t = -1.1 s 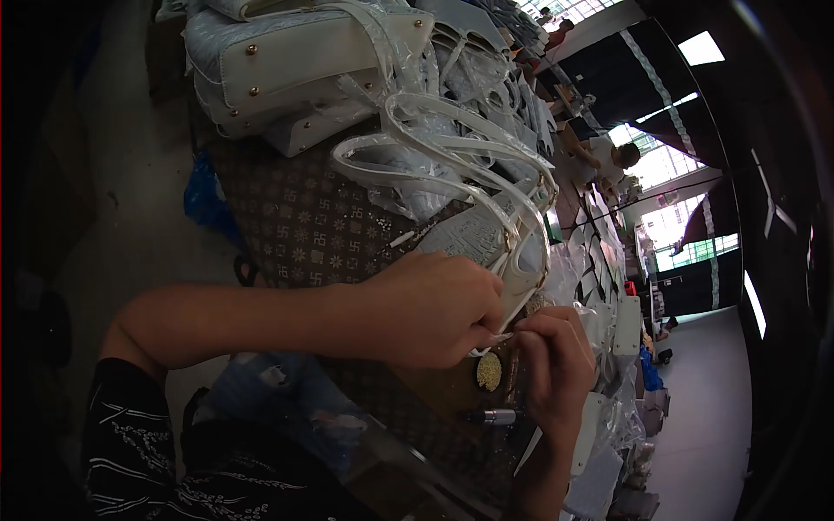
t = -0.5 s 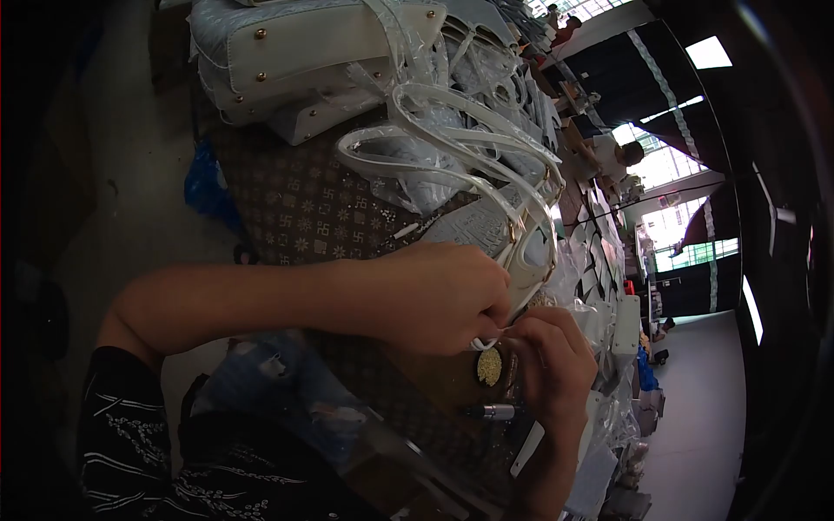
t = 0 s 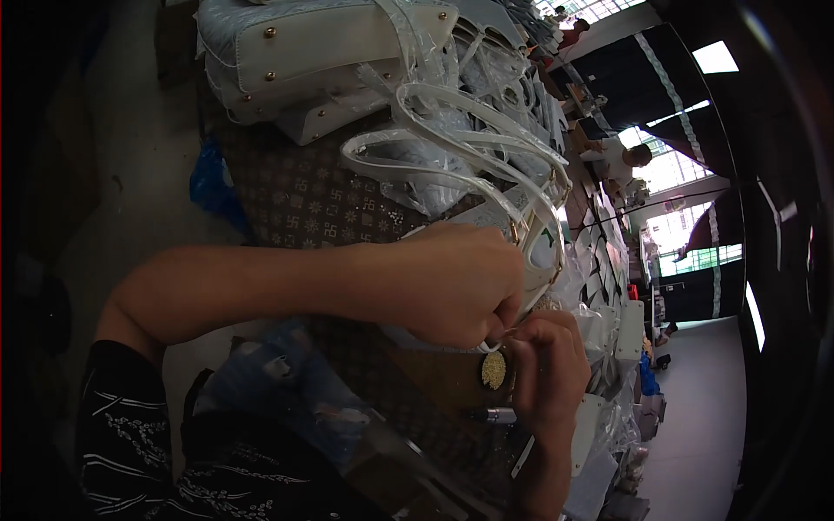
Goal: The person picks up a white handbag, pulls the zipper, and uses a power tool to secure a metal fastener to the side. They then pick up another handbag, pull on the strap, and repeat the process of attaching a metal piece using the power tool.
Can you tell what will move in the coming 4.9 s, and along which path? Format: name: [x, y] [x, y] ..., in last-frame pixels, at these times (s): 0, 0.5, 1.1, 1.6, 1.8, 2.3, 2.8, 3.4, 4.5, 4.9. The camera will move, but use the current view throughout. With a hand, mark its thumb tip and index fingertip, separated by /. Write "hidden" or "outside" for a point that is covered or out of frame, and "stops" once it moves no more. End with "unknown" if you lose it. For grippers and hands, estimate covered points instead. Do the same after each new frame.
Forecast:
white handbag with long straps: [503, 227] [503, 238] [506, 245] [503, 247] [500, 245] [499, 241] [506, 246] [513, 260] [515, 262] [507, 259]
small gold zipper slider: hidden hidden [541, 334] [529, 332] [519, 330] [520, 328] [520, 327] [520, 336] [512, 323] [510, 321]
right hand: [513, 341]/[525, 334] [520, 338]/[527, 334] [536, 340]/[543, 332] [537, 338]/[540, 326] [532, 339]/[533, 326] [527, 336]/[527, 323] [530, 328]/[531, 322] [532, 334]/[532, 329] [524, 328]/[518, 325] [518, 328]/[514, 322]

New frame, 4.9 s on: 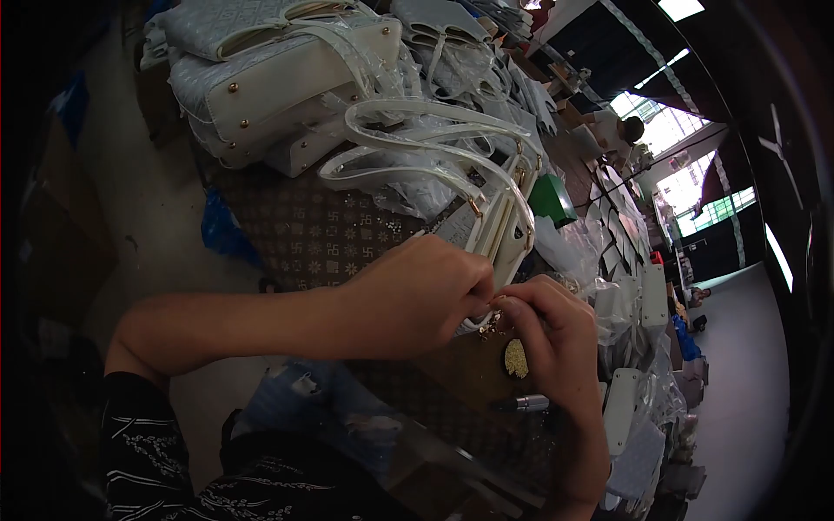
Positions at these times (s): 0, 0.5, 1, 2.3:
left hand: [474, 310]/[476, 295] [487, 317]/[476, 289] [490, 320]/[488, 289] [483, 311]/[477, 281]
right hand: [507, 305]/[503, 300] [505, 309]/[504, 304] [509, 315]/[508, 310] [526, 328]/[532, 285]

